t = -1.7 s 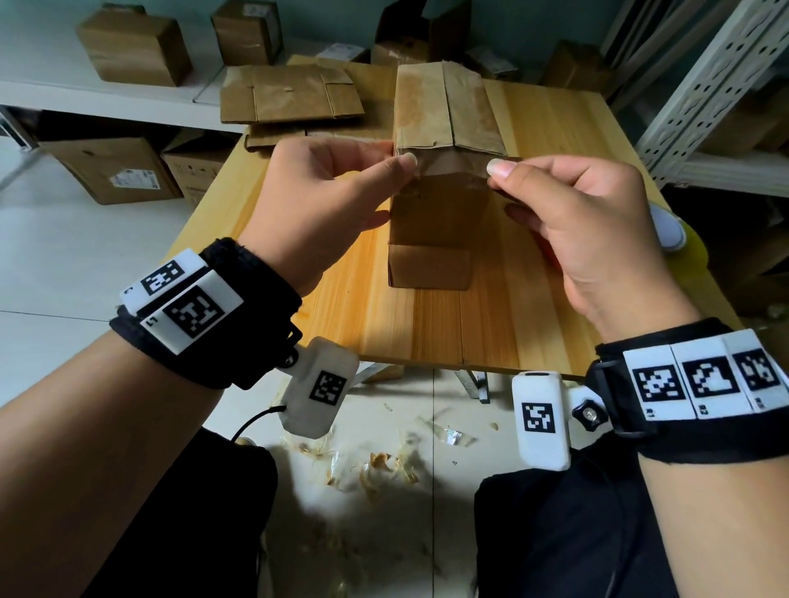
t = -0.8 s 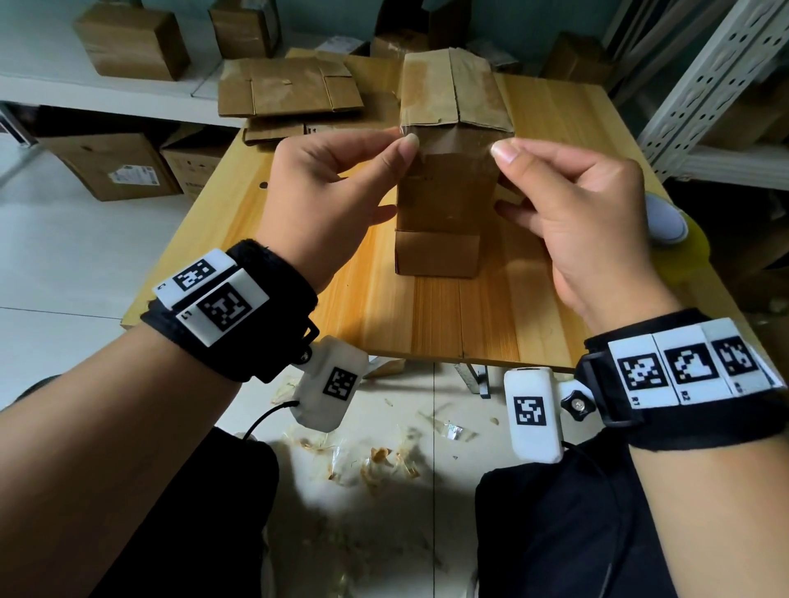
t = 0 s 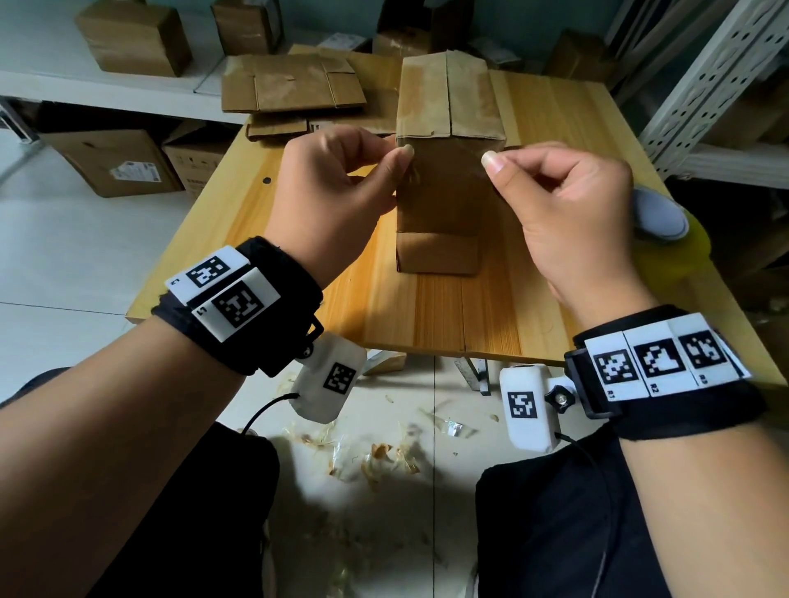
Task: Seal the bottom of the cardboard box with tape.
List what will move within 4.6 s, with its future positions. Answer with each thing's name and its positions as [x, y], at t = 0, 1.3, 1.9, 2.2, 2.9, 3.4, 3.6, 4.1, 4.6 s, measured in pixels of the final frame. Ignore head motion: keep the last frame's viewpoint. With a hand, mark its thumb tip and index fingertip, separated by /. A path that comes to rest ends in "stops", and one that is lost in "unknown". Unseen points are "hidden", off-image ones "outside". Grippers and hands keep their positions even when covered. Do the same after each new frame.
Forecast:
tall brown cardboard box: [445, 158] [440, 175] [455, 167] [463, 137] [449, 178] [445, 184] [443, 179] [443, 170] [435, 152]
strip of clear tape: [446, 158] [441, 177] [466, 158] [487, 99] [449, 169] [446, 183] [446, 170] [446, 159] [439, 144]
left hand: [403, 152]/[401, 165] [399, 215]/[403, 129] [423, 199]/[420, 111] [429, 150]/[415, 51] [471, 168]/[437, 102] [431, 198]/[432, 137] [465, 170]/[435, 133] [449, 155]/[433, 124] [438, 104]/[418, 120]
right hand: [496, 156]/[494, 154] [486, 190]/[488, 137] [513, 170]/[517, 117] [546, 117]/[551, 61] [480, 147]/[496, 113] [462, 175]/[482, 138] [457, 161]/[481, 127] [455, 157]/[463, 123] [439, 154]/[453, 114]

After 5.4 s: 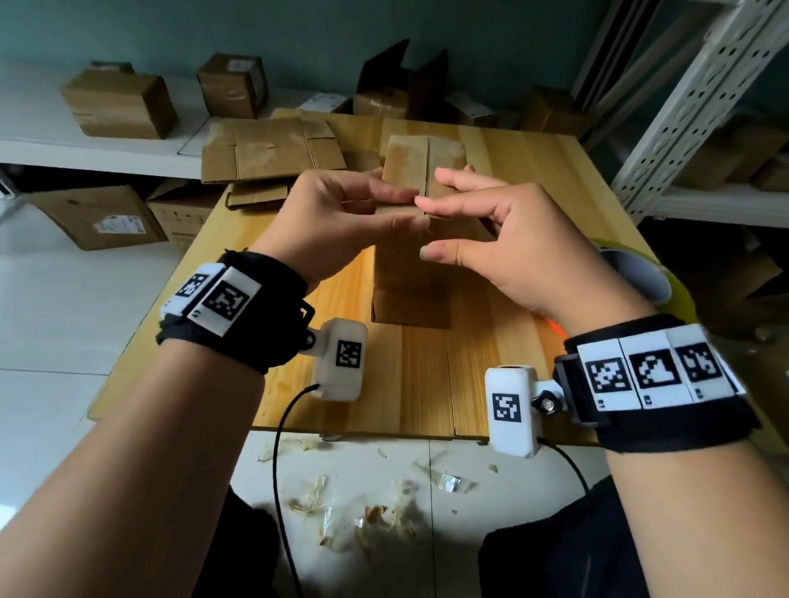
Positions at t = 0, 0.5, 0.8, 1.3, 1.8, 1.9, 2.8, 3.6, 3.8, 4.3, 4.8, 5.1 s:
left hand: [413, 225]/[412, 203] [421, 229]/[410, 196] [401, 234]/[409, 194] [402, 229]/[400, 198] [409, 220]/[401, 197] [421, 208]/[400, 202] [398, 193]/[397, 201] [415, 189]/[398, 208] [416, 192]/[400, 205] [420, 238]/[396, 207] [426, 236]/[397, 207] [428, 234]/[401, 202]
right hand: [431, 247]/[421, 195] [420, 242]/[426, 195] [429, 228]/[427, 194] [439, 235]/[436, 190] [446, 222]/[442, 192] [439, 210]/[438, 197] [442, 194]/[453, 152] [441, 193]/[440, 159] [438, 195]/[431, 166] [438, 244]/[436, 179] [448, 236]/[439, 185] [426, 228]/[440, 186]

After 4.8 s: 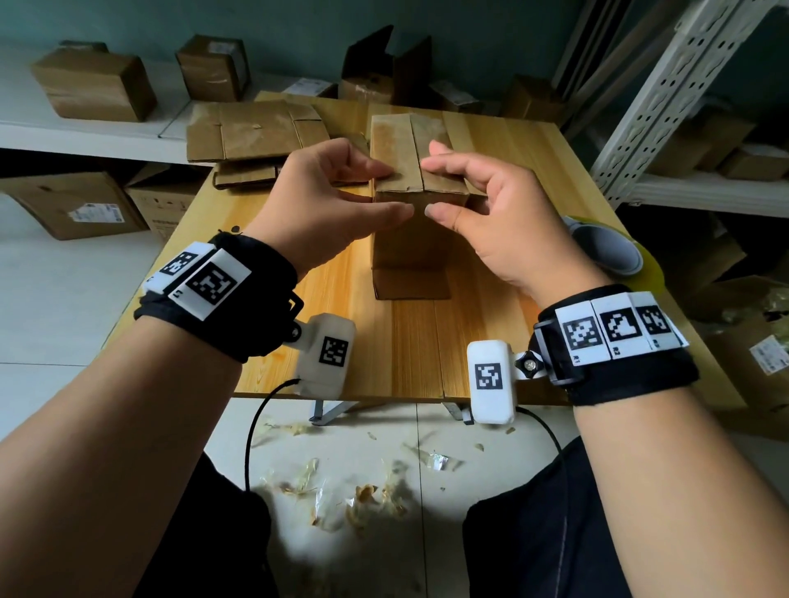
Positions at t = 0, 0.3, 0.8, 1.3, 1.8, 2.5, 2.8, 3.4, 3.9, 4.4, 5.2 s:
left hand: [414, 208]/[386, 181] [416, 206]/[389, 176] [410, 193]/[388, 176] [413, 192]/[386, 173] [406, 198]/[389, 174] [405, 209]/[392, 175] [395, 209]/[389, 177] [389, 175]/[389, 177] [377, 168]/[393, 162] [377, 172]/[391, 164] [383, 170]/[348, 140]
right hand: [435, 211]/[426, 161] [414, 201]/[426, 162] [419, 202]/[423, 159] [426, 199]/[422, 158] [426, 193]/[421, 156] [429, 205]/[420, 161] [434, 214]/[418, 163] [434, 180]/[417, 155] [461, 175]/[424, 154] [455, 176]/[423, 155] [421, 190]/[429, 162]

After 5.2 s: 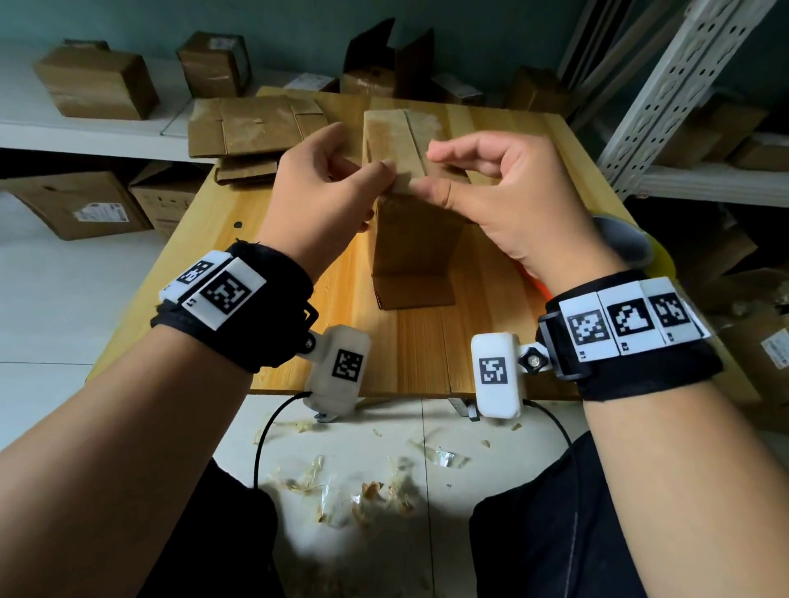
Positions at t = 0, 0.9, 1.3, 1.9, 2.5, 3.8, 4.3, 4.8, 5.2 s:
tall brown cardboard box: [413, 206] [409, 213] [407, 213] [409, 210] [406, 206] [407, 202] [396, 220] [399, 224] [388, 219]
strip of clear tape: [417, 194] [417, 204] [420, 203] [416, 200] [410, 194] [407, 188] [406, 213] hidden hidden
left hand: [386, 162]/[350, 133] [400, 163]/[369, 141] [392, 158]/[359, 135] [421, 158]/[375, 136] [412, 183]/[397, 150] [391, 187]/[380, 166] [374, 148]/[332, 146] [364, 144]/[335, 121] [362, 137]/[318, 145]
right hand: [426, 182]/[434, 154] [428, 188]/[419, 160] [427, 223]/[415, 154] [435, 216]/[425, 151] [436, 187]/[435, 150] [414, 183]/[394, 151] [414, 205]/[417, 204] [389, 208]/[421, 199] [402, 229]/[382, 171]

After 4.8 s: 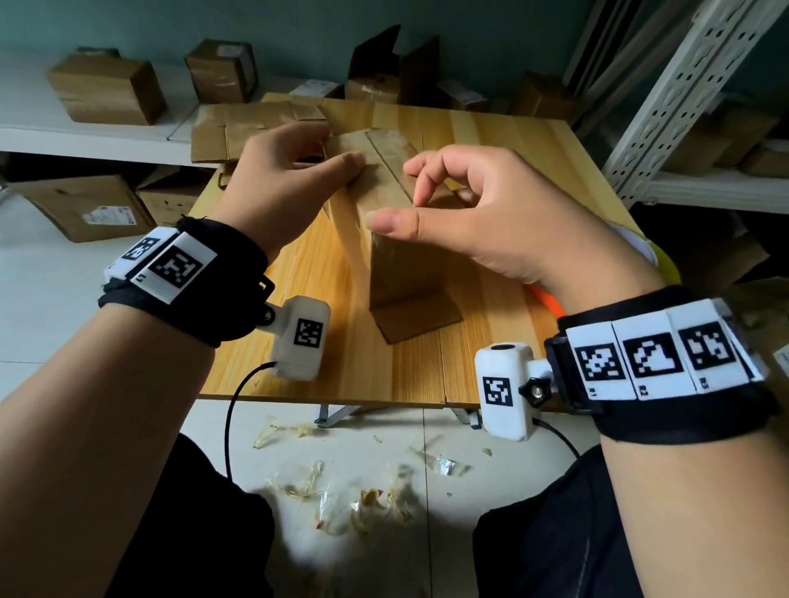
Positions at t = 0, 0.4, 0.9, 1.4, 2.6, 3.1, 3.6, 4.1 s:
tall brown cardboard box: [397, 229] [385, 224] [367, 220] [350, 225] [402, 184] [419, 174] stops
orange tape dispenser with tape roll: [634, 254] [634, 254] [634, 254] [634, 254] [634, 254] [620, 264] [608, 270] [639, 336]
left hand: [362, 149]/[334, 126] [359, 142]/[315, 150] [301, 159]/[315, 137] [298, 158]/[320, 138] [364, 140]/[339, 157] [448, 170]/[468, 200] [493, 227]/[498, 239] [464, 199]/[470, 235]
right hand: [381, 214]/[418, 205] [397, 235]/[379, 176] [430, 228]/[362, 184] [342, 211]/[319, 168] [425, 181]/[458, 106] [512, 230]/[553, 190] [545, 248]/[579, 224] [508, 216]/[540, 231]

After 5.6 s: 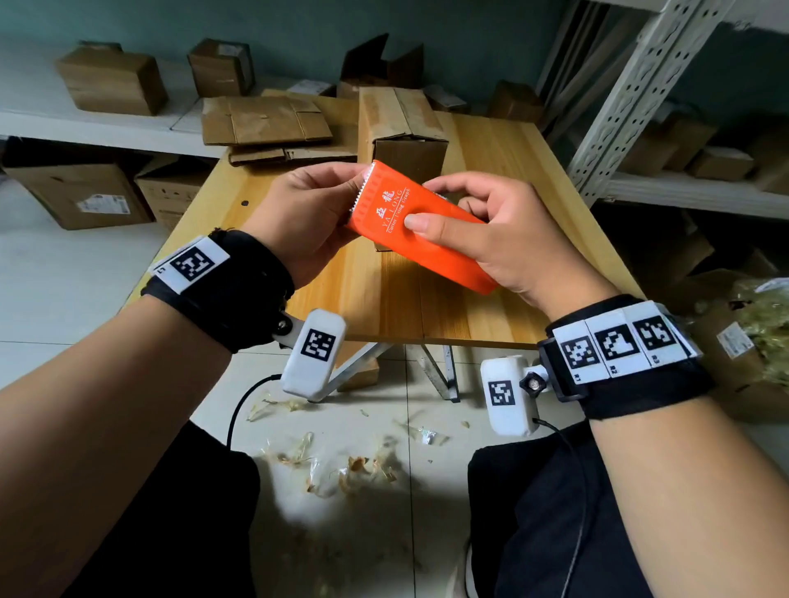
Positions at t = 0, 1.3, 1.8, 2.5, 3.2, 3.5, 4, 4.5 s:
orange tape dispenser with tape roll: [423, 227] [488, 233] [478, 216] [504, 254] stops
strip of clear tape: hidden [423, 210] [424, 225] [395, 184] [393, 157] [380, 152] [364, 136] [381, 139]
left hand: [366, 179]/[380, 184] [399, 227]/[397, 209] [434, 229]/[447, 218] [367, 134]/[371, 146] [357, 157]/[340, 120] [356, 162]/[333, 131] [334, 137]/[303, 101] [340, 122]/[322, 108]
right hand: [416, 217]/[424, 186] [472, 213]/[527, 146] [469, 200]/[503, 175] [424, 178]/[414, 191] [446, 160]/[454, 158] [420, 164]/[426, 162] [398, 152]/[409, 149] [425, 144]/[437, 146]

